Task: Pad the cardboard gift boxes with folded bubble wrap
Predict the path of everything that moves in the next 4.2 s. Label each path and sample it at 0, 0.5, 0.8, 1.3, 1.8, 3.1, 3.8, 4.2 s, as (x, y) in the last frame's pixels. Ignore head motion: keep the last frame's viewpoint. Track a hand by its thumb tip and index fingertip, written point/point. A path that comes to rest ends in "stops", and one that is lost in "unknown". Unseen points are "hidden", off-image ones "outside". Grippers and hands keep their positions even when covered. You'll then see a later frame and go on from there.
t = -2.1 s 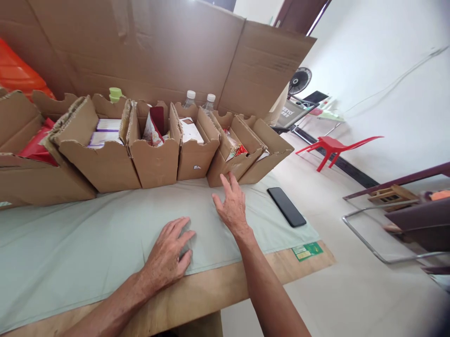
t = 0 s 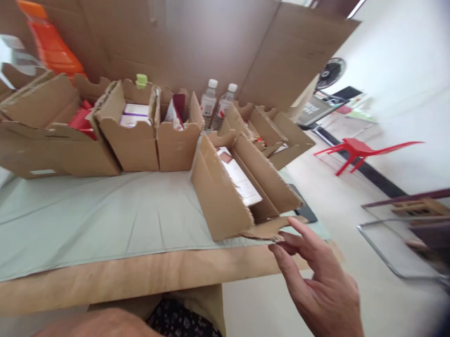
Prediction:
cardboard box with white and brown carton: (239, 187) (243, 185) (260, 206) (159, 175) (170, 165) stops
bubble wrap sheet: hidden hidden hidden hidden hidden (77, 226) (146, 229) (159, 230)
bubble wrap sheet: hidden hidden hidden hidden hidden hidden outside (20, 227)
right hand: (281, 245)/(290, 219) (250, 237)/(271, 215) (274, 249)/(274, 231) (212, 178)/(202, 170) (204, 188)/(201, 179) (128, 243)/(134, 217) (165, 223)/(169, 212) (182, 216)/(183, 206)

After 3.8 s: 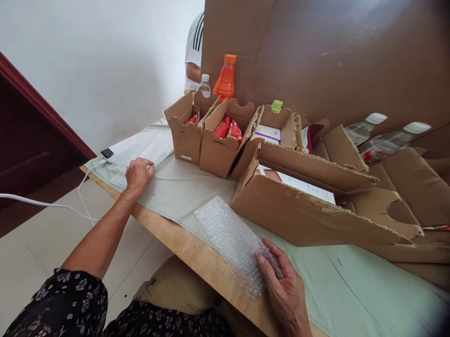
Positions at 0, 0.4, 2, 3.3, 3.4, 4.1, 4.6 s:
bubble wrap sheet: (233, 243) (248, 255) (263, 261) (269, 262) (271, 265) (270, 290) (259, 307)
bubble wrap sheet: (144, 154) (177, 195) (165, 186) stops
left hand: (153, 167)/(156, 166) (186, 201)/(182, 203) (169, 191)/(178, 173) (235, 251)/(251, 251) (235, 245)/(251, 240) (233, 235)/(235, 221) (267, 251)/(275, 249)
right hand: (260, 253)/(259, 242) (285, 261)/(280, 247) (318, 276)/(310, 262) (301, 266)/(299, 261) (308, 275)/(303, 273) (323, 323)/(315, 300) outside

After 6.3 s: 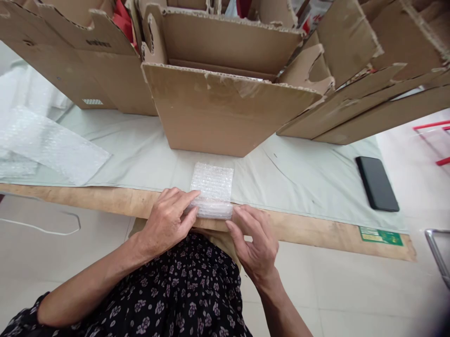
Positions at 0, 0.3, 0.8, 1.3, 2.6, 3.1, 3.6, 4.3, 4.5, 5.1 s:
cardboard box with white and brown carton: (225, 89) (225, 89) (225, 89) (225, 89) (225, 89) (225, 89) (225, 89) (282, 143) (184, 104) (344, 159)
bubble wrap sheet: (212, 192) (213, 186) (219, 185) (214, 193) (292, 88) (339, 122) (429, 187) stops
left hand: (193, 204)/(201, 193) (198, 191)/(199, 181) (204, 180)/(208, 172) (215, 212)/(218, 197) (210, 200)/(218, 194) (212, 202)/(222, 198) (174, 163)/(173, 146) (205, 194)/(194, 160) (159, 168)/(127, 125) (255, 147)/(275, 108)
right hand: (229, 218)/(229, 209) (217, 208)/(215, 199) (217, 208)/(217, 193) (227, 205)/(223, 200) (305, 70)/(299, 79) (292, 91)/(294, 91) (396, 51)/(369, 86) (331, 187)/(327, 173) (269, 162)/(293, 116) (316, 226)/(343, 217)

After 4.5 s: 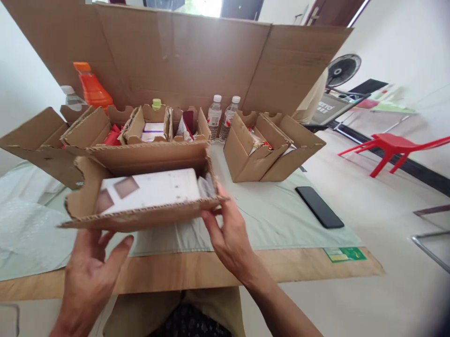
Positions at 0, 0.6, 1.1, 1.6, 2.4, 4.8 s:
cardboard box with white and brown carton: (148, 189) (254, 202) (251, 185) (249, 177) (240, 165) (158, 127)
cardboard box with maroon and white pouch: (188, 126) (188, 126) (188, 126) (188, 126) (188, 126) (223, 214)
left hand: (132, 231)/(111, 203) (206, 201)/(212, 175) (212, 185)/(205, 162) (221, 180)/(215, 165) (223, 182)/(219, 165) (175, 249)/(168, 215)
right hand: (207, 213)/(212, 184) (264, 257)/(279, 244) (246, 246)/(272, 228) (240, 241)/(260, 220) (232, 228)/(239, 202) (263, 219)/(251, 205)

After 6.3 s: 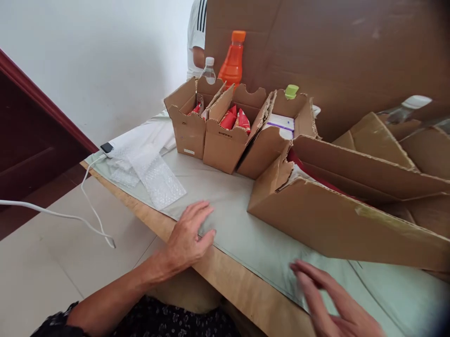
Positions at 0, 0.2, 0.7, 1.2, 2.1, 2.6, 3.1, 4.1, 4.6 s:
bubble wrap sheet: (158, 178) (158, 178) (178, 190) (156, 217) (131, 186) (119, 171) (246, 265) (260, 275) (261, 269)
left hand: (213, 232)/(220, 212) (214, 268)/(229, 258) (175, 229)/(183, 225) (151, 201)/(153, 199) unknown

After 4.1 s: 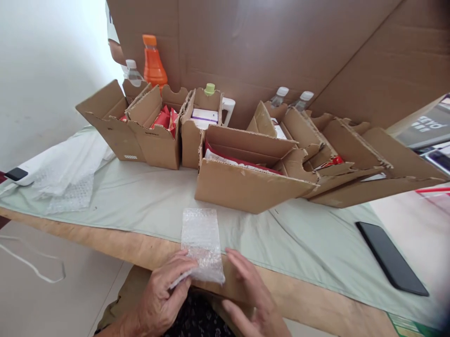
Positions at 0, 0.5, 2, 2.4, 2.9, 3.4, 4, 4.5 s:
cardboard box with maroon and white pouch: (250, 173) (250, 173) (250, 173) (250, 173) (246, 170) (248, 165) (248, 158) (244, 174)
bubble wrap sheet: (200, 245) (198, 240) (204, 262) (348, 162) (252, 141) (239, 159) (245, 150) hidden
left hand: (187, 279)/(203, 271) (186, 252)/(190, 227) (203, 264)/(206, 256) (200, 210)/(213, 184) (233, 173)/(237, 157) (231, 172)/(232, 169) (222, 168)/(228, 140) (215, 186)/(204, 163)
right hand: (229, 296)/(226, 259) (224, 275)/(218, 256) (217, 278)/(218, 251) (368, 197)/(374, 188) (266, 150)/(266, 156) (253, 161)/(252, 170) (276, 157)/(266, 158) (272, 193)/(272, 185)

